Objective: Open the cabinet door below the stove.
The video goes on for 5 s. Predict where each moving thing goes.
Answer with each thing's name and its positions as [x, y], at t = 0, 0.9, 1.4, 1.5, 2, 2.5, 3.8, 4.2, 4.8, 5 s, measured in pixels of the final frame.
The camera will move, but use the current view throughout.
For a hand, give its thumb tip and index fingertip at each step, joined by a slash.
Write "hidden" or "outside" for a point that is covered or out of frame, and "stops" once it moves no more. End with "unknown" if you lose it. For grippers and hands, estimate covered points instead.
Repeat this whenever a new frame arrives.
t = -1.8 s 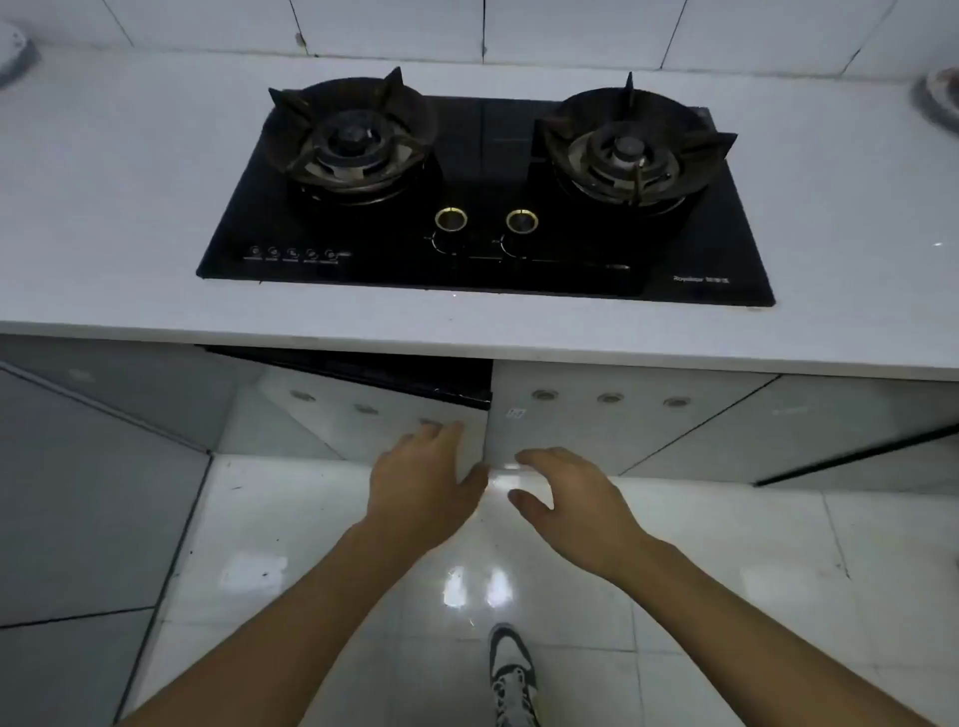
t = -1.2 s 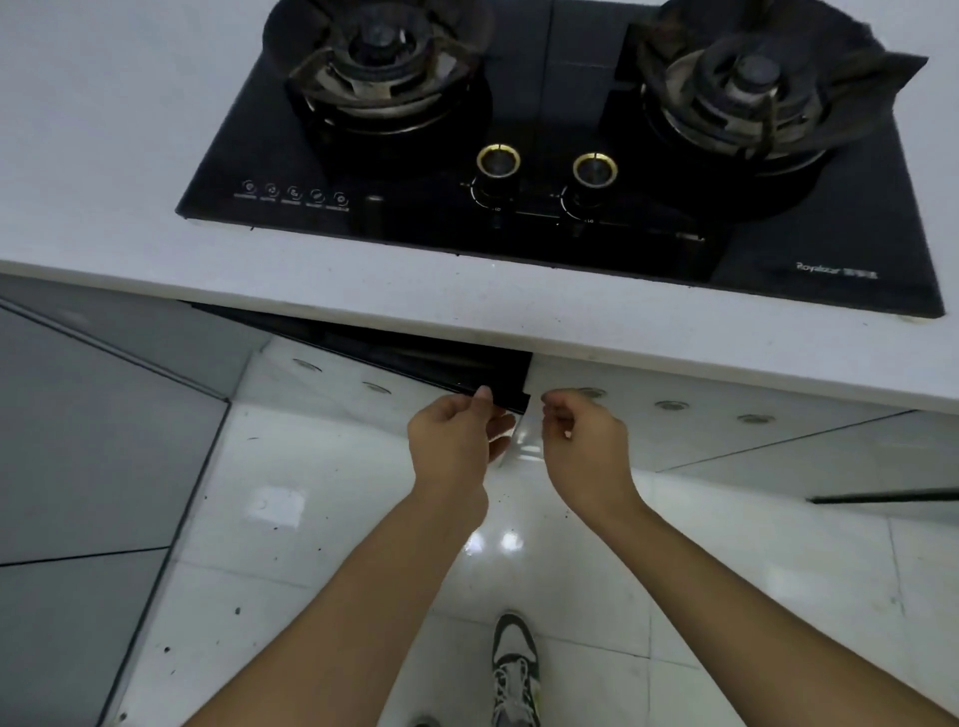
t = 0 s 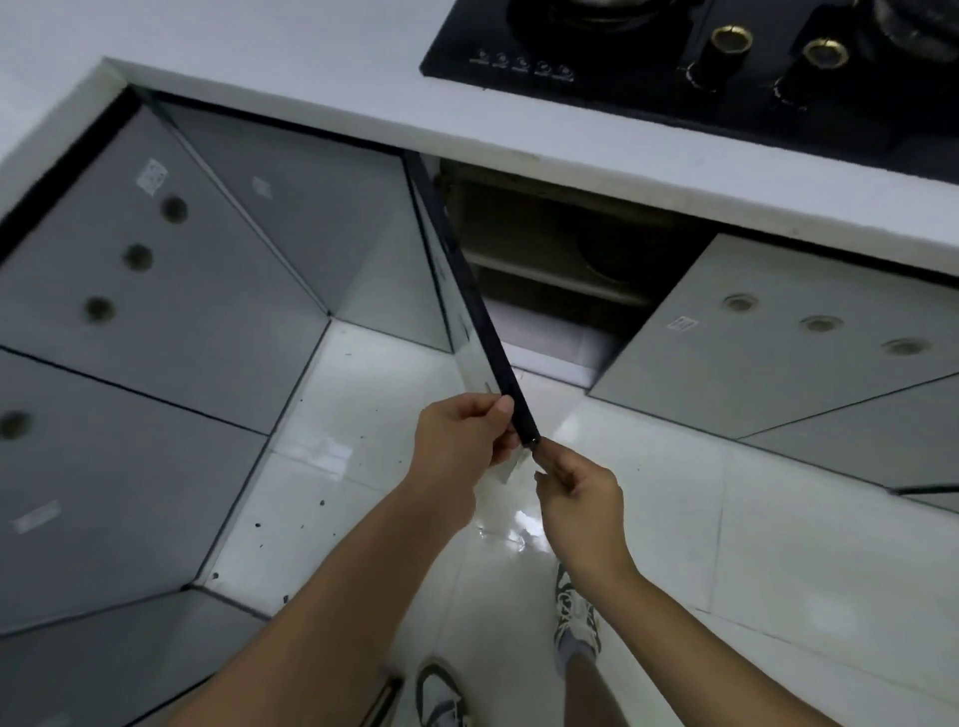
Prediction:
gray cabinet door with black trim: [468, 322] [373, 334] [379, 334] [380, 354] stops
gray cabinet door with black trim: [779, 345] [779, 345] [779, 345] [779, 345] [779, 345] [779, 345] [795, 373] [811, 386] [858, 429] [857, 463]
left hand: [505, 406]/[519, 409] [231, 393]/[233, 400] [233, 347]/[241, 355] [278, 330]/[287, 340] [604, 313]/[596, 299] [689, 296]/[677, 264] [687, 316]/[694, 302] [707, 399]/[722, 354] [846, 638]/[861, 569] [932, 725]/outside
right hand: [546, 482]/[523, 435] [260, 513]/[254, 436] [283, 470]/[292, 417] [317, 444]/[326, 397] [678, 331]/[676, 315] [755, 265]/[757, 252] [755, 277]/[745, 267] [787, 355]/[768, 344] outside/[947, 579] outside

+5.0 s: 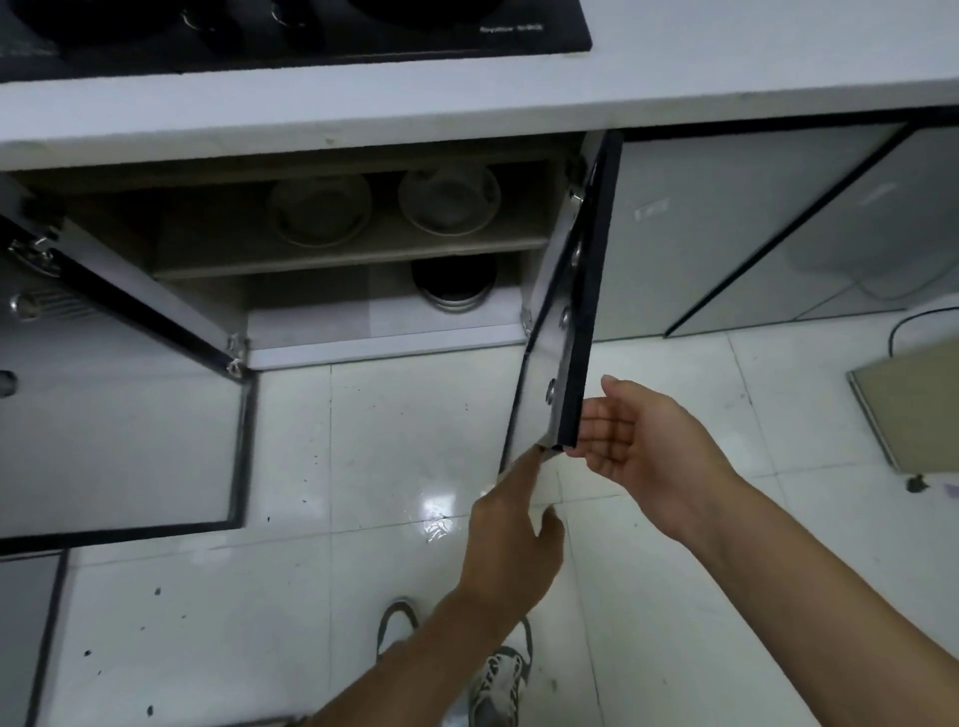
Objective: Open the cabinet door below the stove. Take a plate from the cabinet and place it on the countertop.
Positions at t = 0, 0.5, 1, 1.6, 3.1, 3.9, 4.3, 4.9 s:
gray cabinet door with black trim: [562, 322] [604, 335] [618, 326] [634, 342] stops
left hand: [549, 508]/[561, 432] [704, 529]/[700, 444] [676, 494]/[666, 421] [539, 432]/[531, 354] [380, 287]/[368, 249] [403, 218]/[399, 216] [399, 209]/[394, 206] [407, 211]/[406, 206]
right hand: [596, 383]/[566, 413] [764, 371]/[735, 409] [770, 374]/[755, 415] [590, 412]/[607, 357] [440, 289]/[442, 257] [487, 220]/[491, 220] [490, 214]/[484, 219] [491, 212]/[486, 215]

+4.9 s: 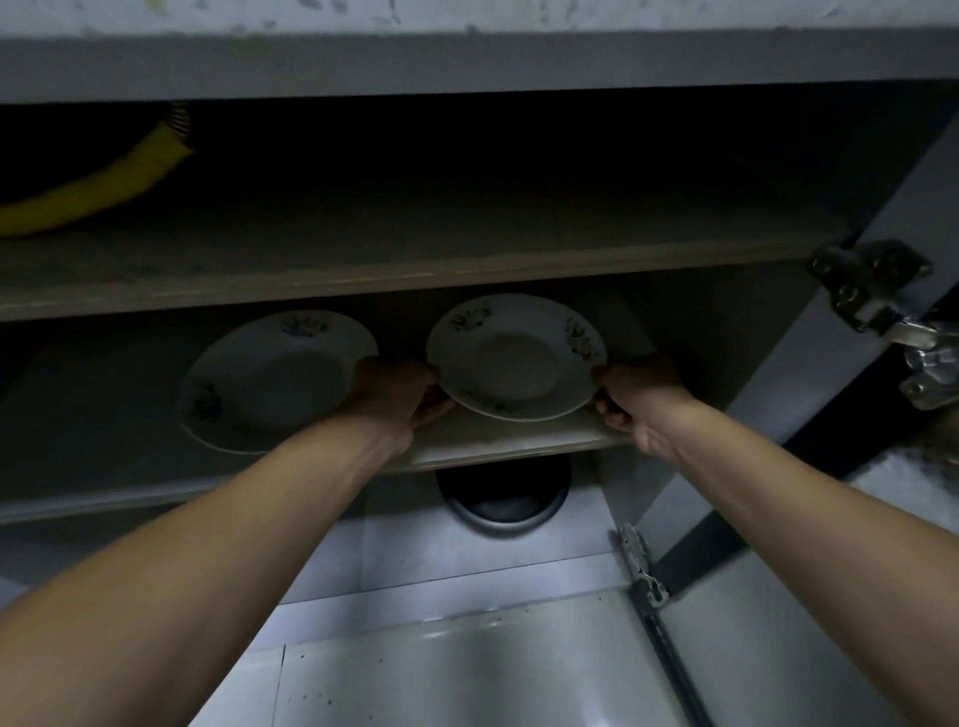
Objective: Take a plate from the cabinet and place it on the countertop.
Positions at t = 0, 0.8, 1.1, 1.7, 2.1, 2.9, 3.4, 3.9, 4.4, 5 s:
white plate with floral pattern: [517, 357] [529, 404] [569, 466] hidden hidden hidden hidden hidden hidden hidden
left hand: [444, 376]/[444, 366] [421, 454]/[425, 453] [393, 582]/[400, 597] unknown
right hand: [596, 373]/[594, 379] [641, 423]/[661, 442] [736, 492]/[785, 529] unknown

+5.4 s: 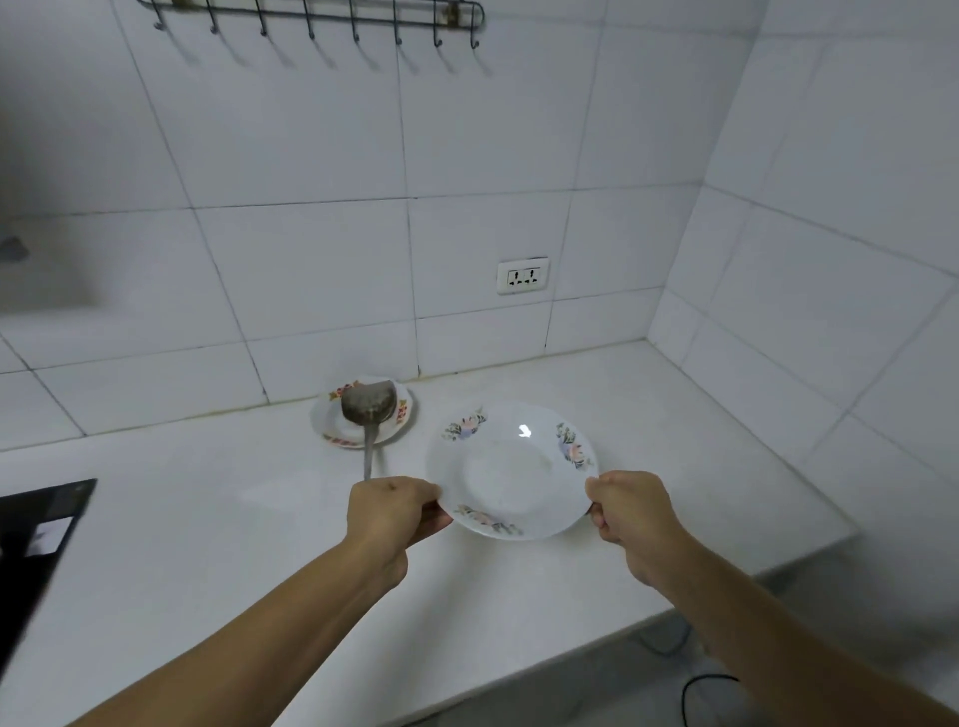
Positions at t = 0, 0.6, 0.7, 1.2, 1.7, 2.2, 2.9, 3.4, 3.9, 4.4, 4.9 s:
white plate with floral pattern: [512, 471] [506, 394] [501, 391] [484, 396] stops
left hand: [436, 492]/[437, 496] [466, 412]/[465, 412] [464, 411]/[464, 409] [452, 415]/[460, 404] [455, 410]/[459, 400] [457, 413]/[461, 400] [461, 418]/[465, 407] [453, 406]/[455, 407] [478, 369]/[462, 361] [490, 359]/[474, 337] [488, 428]/[466, 388]
right hand: [594, 494]/[582, 500] [562, 393]/[568, 393] [553, 390]/[558, 392] [527, 394]/[529, 393] [526, 392]/[524, 394] [524, 390]/[521, 397] [522, 388]/[520, 392] [526, 382]/[528, 389] [519, 365]/[523, 360] [516, 357]/[507, 338] [504, 429]/[489, 390]

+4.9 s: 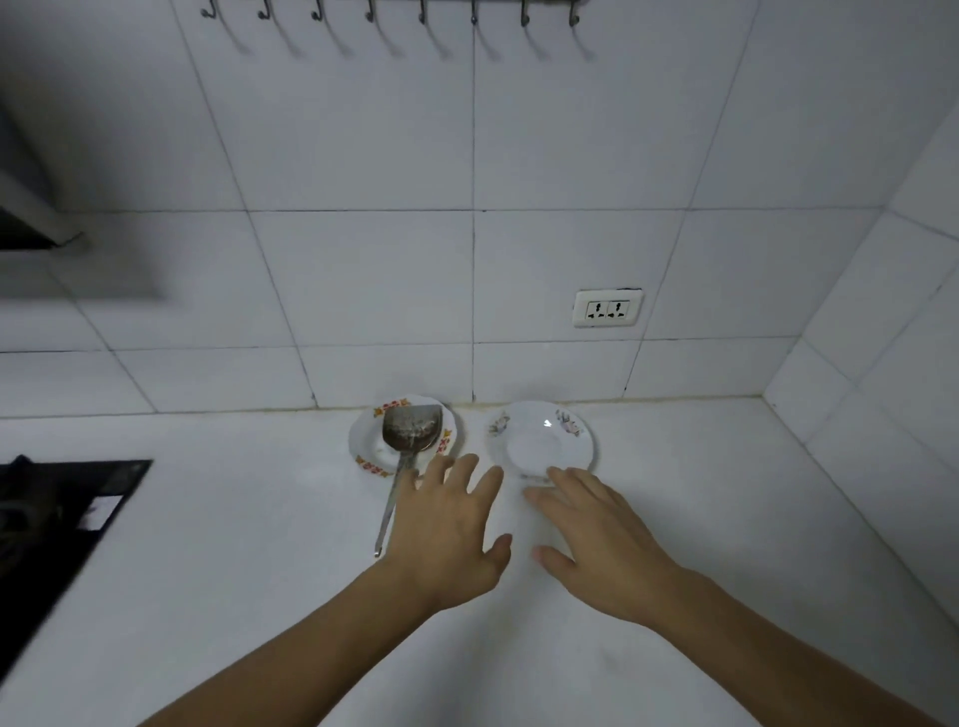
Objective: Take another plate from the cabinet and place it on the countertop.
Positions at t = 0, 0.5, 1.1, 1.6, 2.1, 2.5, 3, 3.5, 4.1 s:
left hand: [509, 535]/[493, 469] outside/[398, 673] outside unknown
right hand: [531, 539]/[523, 477] outside/[445, 648] outside unknown

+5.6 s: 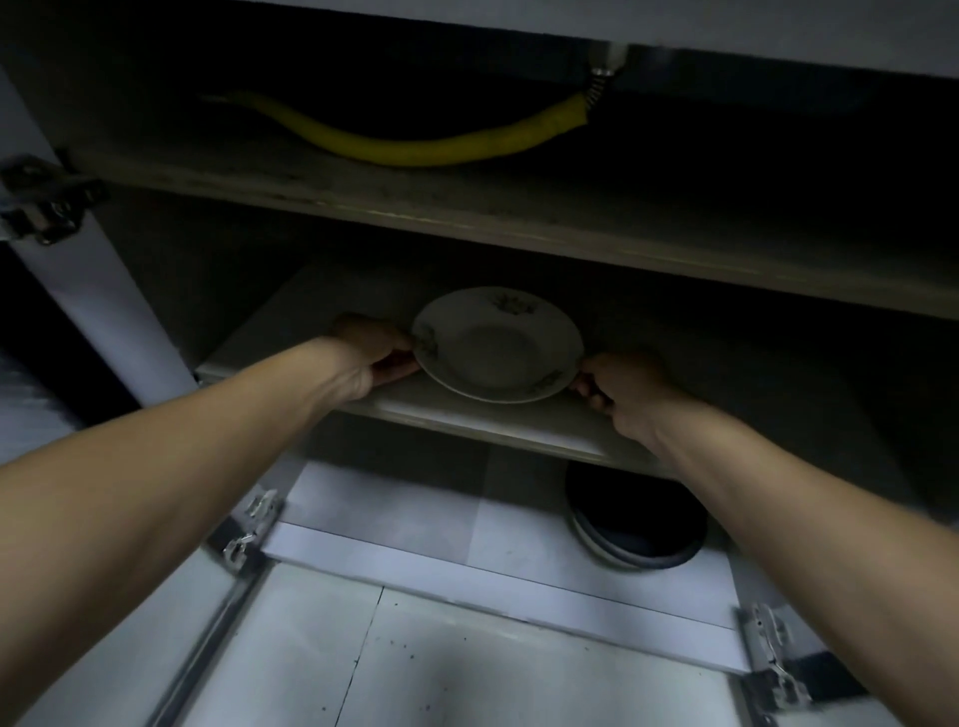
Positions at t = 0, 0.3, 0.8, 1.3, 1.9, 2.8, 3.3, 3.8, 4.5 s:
white plate with floral pattern: [498, 345] [498, 350] [477, 370] [330, 439] hidden hidden hidden hidden hidden
left hand: [416, 349]/[418, 333] [414, 354]/[415, 339] [372, 395]/[369, 380] [45, 558]/[53, 545] unknown
right hand: [575, 363]/[575, 374] [579, 366]/[578, 376] [584, 399]/[588, 402] [555, 448]/[542, 479] unknown

